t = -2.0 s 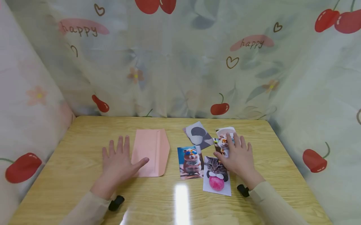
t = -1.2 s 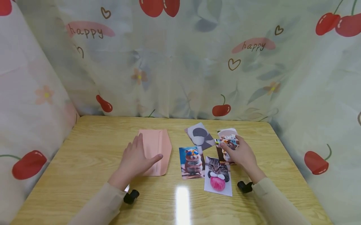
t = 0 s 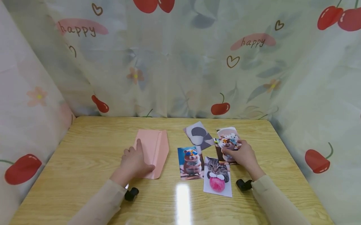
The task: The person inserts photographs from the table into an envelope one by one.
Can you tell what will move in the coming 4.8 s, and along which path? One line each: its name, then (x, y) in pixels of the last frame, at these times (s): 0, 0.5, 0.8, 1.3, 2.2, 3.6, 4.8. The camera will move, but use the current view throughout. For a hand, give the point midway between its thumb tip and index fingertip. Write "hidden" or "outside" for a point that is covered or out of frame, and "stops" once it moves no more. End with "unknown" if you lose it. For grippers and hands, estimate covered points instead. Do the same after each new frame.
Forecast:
pink envelope: (151, 154) (150, 153) (150, 153) (152, 152) (154, 147) (158, 146) (159, 144)
photo of hamster in white outfit: (226, 151) (227, 151) (227, 152) (227, 151) (225, 146) (186, 137) (175, 142)
right hand: (229, 144) (230, 147) (230, 147) (230, 146) (231, 143) (194, 137) (182, 140)

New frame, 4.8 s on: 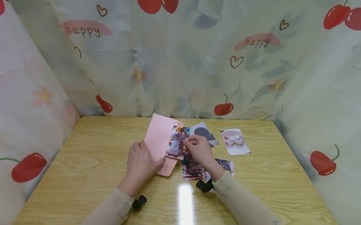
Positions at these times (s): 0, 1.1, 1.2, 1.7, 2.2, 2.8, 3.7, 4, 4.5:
photo of hamster in white outfit: (178, 142) (174, 141) (173, 141) (172, 141) (165, 140) (164, 140) (164, 141) stops
photo of cat with pink ball: (222, 171) (222, 171) (222, 171) (222, 171) (222, 171) (222, 171) (219, 178) stops
right hand: (185, 140) (175, 138) (174, 139) (173, 139) (181, 132) (205, 138) (222, 155) (221, 157) (223, 161)

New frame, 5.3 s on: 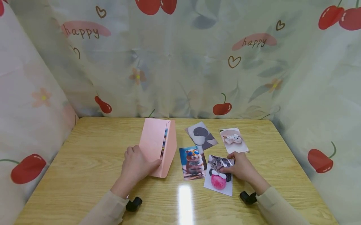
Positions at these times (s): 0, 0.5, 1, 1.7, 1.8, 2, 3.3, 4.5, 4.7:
photo of cat with pink ball: (219, 175) (221, 170) (219, 149) (202, 135) (199, 135) (193, 135) (186, 137) (179, 150) (178, 149)
right hand: (222, 162) (225, 156) (225, 139) (211, 129) (209, 129) (204, 130) (196, 133) (188, 141) (188, 138)

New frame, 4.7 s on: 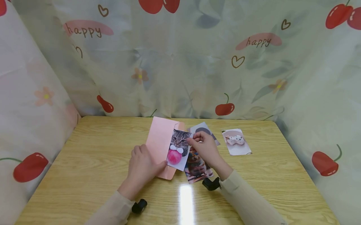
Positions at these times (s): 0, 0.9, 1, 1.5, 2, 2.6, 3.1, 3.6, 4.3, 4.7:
photo of cat with pink ball: (179, 150) (178, 151) (177, 151) (178, 151) (175, 149) (174, 147) (169, 148) stops
right hand: (189, 138) (186, 137) (185, 137) (184, 137) (179, 138) (180, 138) (194, 137) (199, 145) (197, 149) (197, 150)

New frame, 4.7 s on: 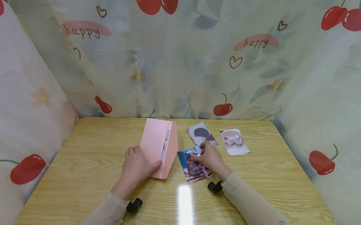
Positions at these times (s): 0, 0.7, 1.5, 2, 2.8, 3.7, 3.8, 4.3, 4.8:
blue photo of hamster in sunglasses: (194, 164) (195, 166) (198, 146) (201, 133) (190, 132) (181, 144) (180, 146) (180, 150) (176, 150)
right hand: (196, 150) (198, 151) (207, 135) (212, 128) (202, 128) (193, 137) (192, 138) (189, 141) (186, 140)

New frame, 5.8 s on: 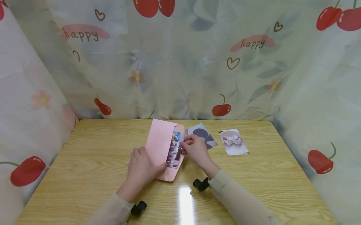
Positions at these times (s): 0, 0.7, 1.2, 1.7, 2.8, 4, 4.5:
blue photo of hamster in sunglasses: (175, 150) (172, 152) (172, 151) (168, 150) stops
right hand: (181, 141) (176, 142) (174, 143) (183, 139) (202, 130) (204, 138) (204, 138)

